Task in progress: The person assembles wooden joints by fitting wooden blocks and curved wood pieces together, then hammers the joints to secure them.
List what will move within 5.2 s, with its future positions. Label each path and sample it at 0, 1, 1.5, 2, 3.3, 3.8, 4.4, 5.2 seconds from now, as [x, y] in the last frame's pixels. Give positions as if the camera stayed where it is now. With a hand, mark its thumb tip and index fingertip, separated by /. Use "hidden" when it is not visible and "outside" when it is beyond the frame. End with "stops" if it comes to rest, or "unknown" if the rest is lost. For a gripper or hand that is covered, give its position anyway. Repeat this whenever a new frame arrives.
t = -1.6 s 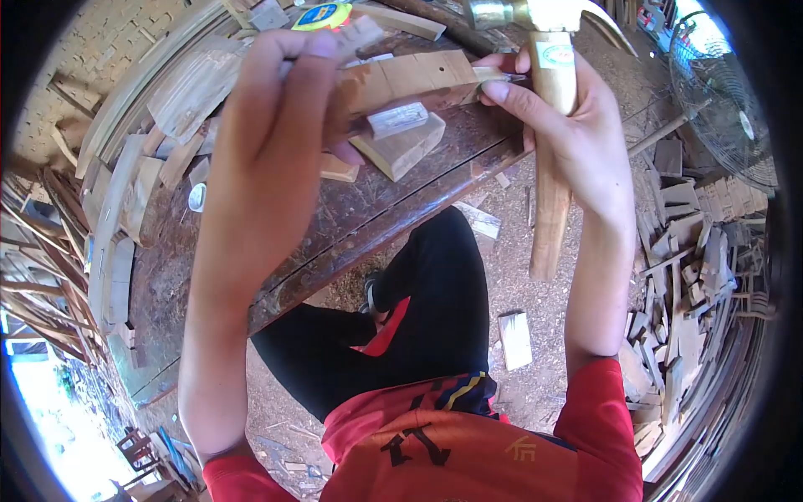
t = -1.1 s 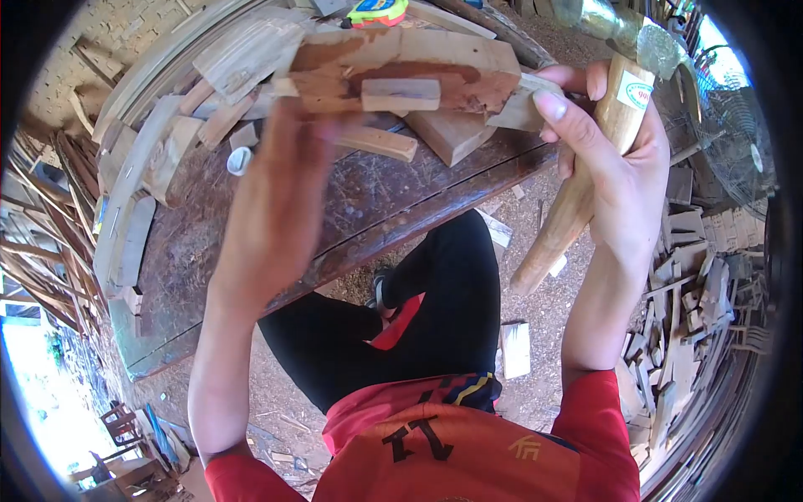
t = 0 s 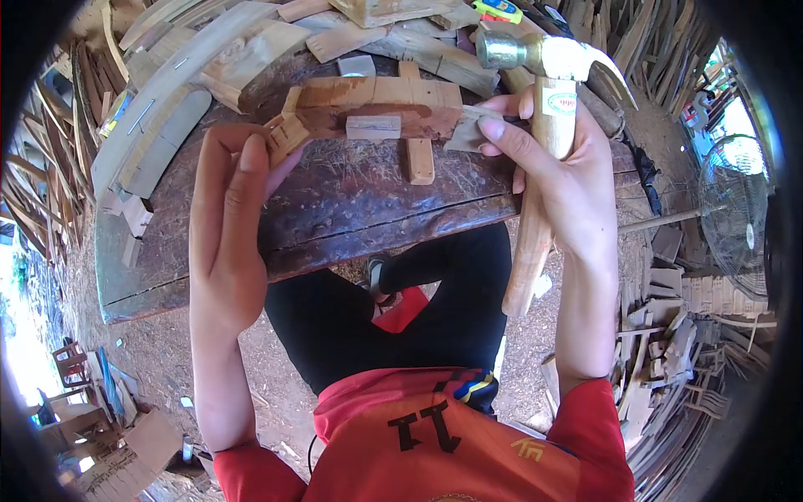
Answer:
claw hammer with wooden handle: [550, 148] [546, 148] [538, 163] [506, 190] [379, 185] [396, 186] [424, 178] [375, 175]
curved reddish wood assembly with tenons: [376, 110] [379, 106] [355, 91] [300, 117] [224, 145] [271, 144] [232, 137] [216, 129]
small wood shim with pen marks: [284, 136] [266, 131] [147, 119] [133, 118] [184, 216] [232, 145] [272, 194] [246, 223]
short grey-green curved wood piece: [169, 141] [169, 141] [170, 136] [178, 137] [239, 216] [253, 195] [235, 226] [224, 187]
left hand: [239, 147]/[277, 144] [210, 146]/[242, 140] [132, 124]/[129, 137] [128, 128]/[124, 141] [166, 246]/[162, 228] [192, 168]/[209, 137] [235, 211]/[232, 179] [231, 237]/[218, 222]
right hand: [492, 125]/[518, 113] [482, 144]/[511, 121] [466, 143]/[508, 125] [420, 173]/[469, 150] [309, 187]/[336, 162] [326, 188]/[350, 159] [344, 186]/[373, 153] [319, 192]/[336, 157]

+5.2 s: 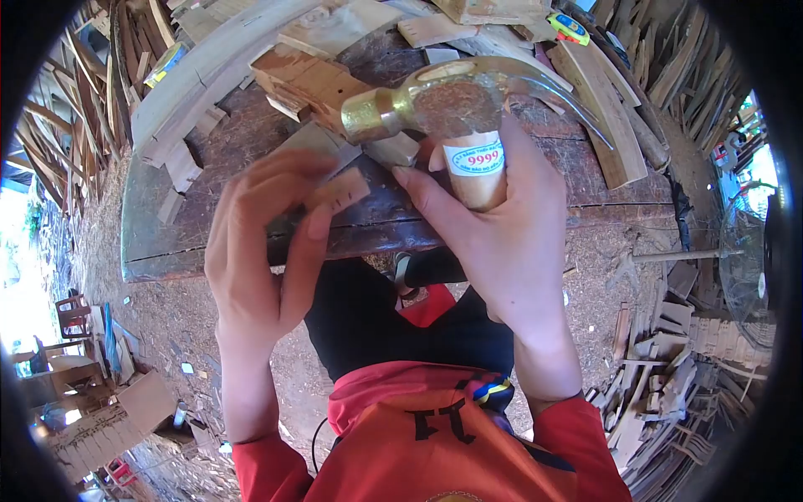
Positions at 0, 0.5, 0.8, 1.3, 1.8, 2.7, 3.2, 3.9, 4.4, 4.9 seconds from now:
claw hammer with wooden handle: [477, 169] [484, 169] [487, 162] [513, 149] [560, 182] [514, 173] [493, 178] [513, 176] [541, 180] [614, 221]
curved reddish wood assembly with tenons: [314, 88] [310, 76] [313, 74] [326, 84] [386, 50] [318, 96] [305, 105] [316, 100] [347, 77] [556, 35]
small wood shim with pen marks: [339, 192] [365, 134] [354, 127] [265, 158] [333, 222] [136, 249] [107, 330] hidden hidden hidden
short grey-green curved wood piece: [311, 151] [296, 158] [287, 159] [316, 163] [322, 150] [133, 205] [135, 218] stops
left hand: [317, 205]/[308, 186] [326, 141]/[324, 117] [308, 140]/[316, 108] [250, 182]/[239, 157] [312, 234]/[302, 208] [120, 259]/[129, 253] [95, 319]/[103, 317] [180, 178]/[165, 167] [218, 140]/[216, 121] [360, 52]/[330, 23]
right hand: [416, 175]/[442, 144] [408, 181]/[436, 145] [404, 178]/[442, 143] [425, 131]/[472, 113] [497, 119]/[549, 121] [429, 146]/[474, 135] [414, 151]/[458, 144] [426, 152]/[470, 143] [462, 145]/[508, 137] [624, 141]/[650, 172]

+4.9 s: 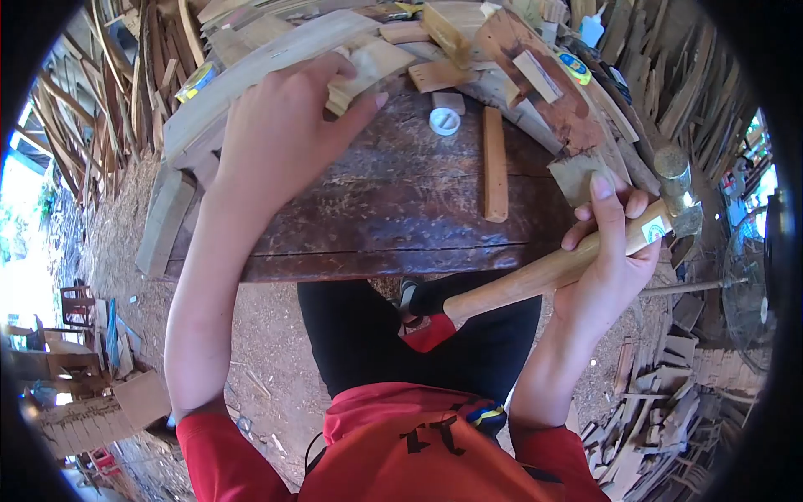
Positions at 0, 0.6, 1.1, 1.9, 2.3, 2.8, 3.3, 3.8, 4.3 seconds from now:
claw hammer with wooden handle: [590, 255] [627, 269] [640, 279] [648, 288] [654, 295] [662, 308] [668, 316] [660, 314] [594, 273]
curved reddish wood assembly with tenons: [542, 85] [629, 117] [636, 138] [656, 158] [672, 168] [687, 189] [695, 204] [689, 184] [486, 103]
long brown tapered wood block: [594, 156] [594, 156] [594, 156] [594, 156] [594, 156] [594, 156] [592, 139] [550, 169] [337, 178]
pale curved wood bar: [512, 107] [512, 107] [512, 107] [566, 119] [590, 103] [546, 117] stops
wide thick pale wood block: [458, 34] [458, 34] [497, 34] stops
knotty tan wood block: [366, 69] [397, 77] [345, 72] stops
left hand: [372, 101]/[348, 70] [444, 91]/[427, 69] [529, 51]/[467, 3] [555, 124]/[575, 98] [584, 128]/[601, 96] [614, 225]/[620, 164] [622, 226]/[641, 193] [601, 333]/[599, 156] [360, 307]/[368, 239]
right hand: [600, 181]/[627, 209] [654, 210]/[667, 240] [661, 228]/[670, 256] [670, 243]/[676, 272] [680, 252]/[683, 278] [690, 270]/[689, 295] [695, 280]/[693, 304] [691, 272]/[693, 294] [573, 213]/[609, 233]

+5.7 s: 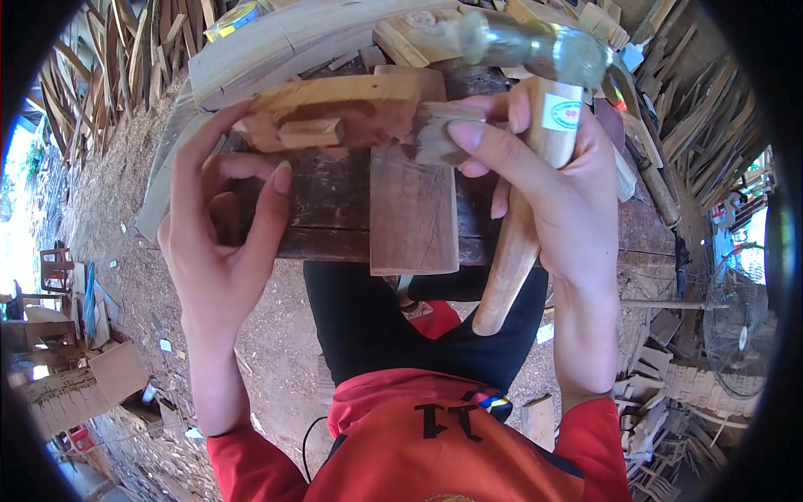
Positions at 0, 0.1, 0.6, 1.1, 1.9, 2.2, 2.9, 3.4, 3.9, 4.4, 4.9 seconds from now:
claw hammer with wooden handle: [543, 157] [562, 153] [676, 233] [755, 259] [749, 239] [746, 250] [731, 263] [722, 258] [680, 258] [655, 287] [655, 271]
curved reddish wood assembly with tenons: [345, 115] [351, 86] [549, 33] hidden hidden outside [689, 60] [673, 58] [622, 96] [594, 190] [590, 196]
long brown tapered wood block: [413, 188] [413, 188] [455, 226] [503, 116] [434, 124] [454, 138] [507, 150] [502, 145] [374, 32] [388, 70] [362, 79]
left hand: [273, 178]/[241, 117] [298, 212]/[264, 155] [420, 288]/[433, 201] [561, 107]/outside [472, 197]/[399, 141] [477, 210]/[424, 176] [507, 217]/[514, 141] [495, 210]/[494, 150] [351, 71]/[333, 30] [427, 120]/[423, 75] [539, 190]/[559, 150]
right hand: [468, 132]/[511, 122] [490, 120]/[534, 114] [668, 156]/[686, 175] [750, 171]/[755, 199] [719, 138]/[734, 176] [715, 170]/[735, 192] [709, 215]/[725, 217] [704, 202]/[718, 207] [654, 206]/[669, 211] [628, 253]/[638, 262] [631, 245]/[644, 252]

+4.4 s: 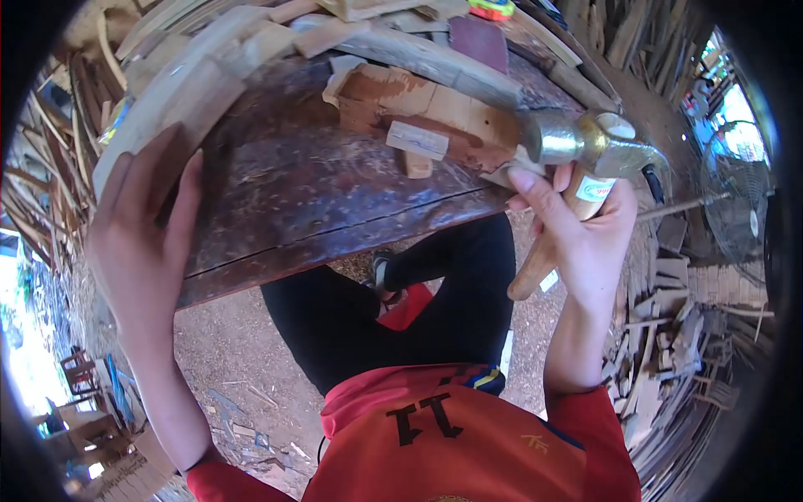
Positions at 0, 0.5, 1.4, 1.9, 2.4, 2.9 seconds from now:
claw hammer with wooden handle: [581, 207] [581, 185] [585, 184] [586, 185] [585, 201] [559, 213]
curved reddish wood assembly with tenons: [429, 119] [436, 128] [462, 129] [469, 125] [458, 115] [449, 96]
long brown tapered wood block: [191, 123] [177, 142] stops
left hand: [191, 163]/[175, 131] [333, 158]/[335, 103] [373, 137]/[381, 92] [417, 128]/[429, 85] [378, 137]/[381, 86] [104, 292]/[85, 287]
right hand: [517, 177]/[542, 181] [530, 163]/[555, 165] [538, 166]/[560, 162] [539, 169]/[566, 169] [543, 162]/[565, 155] [533, 145]/[565, 147]

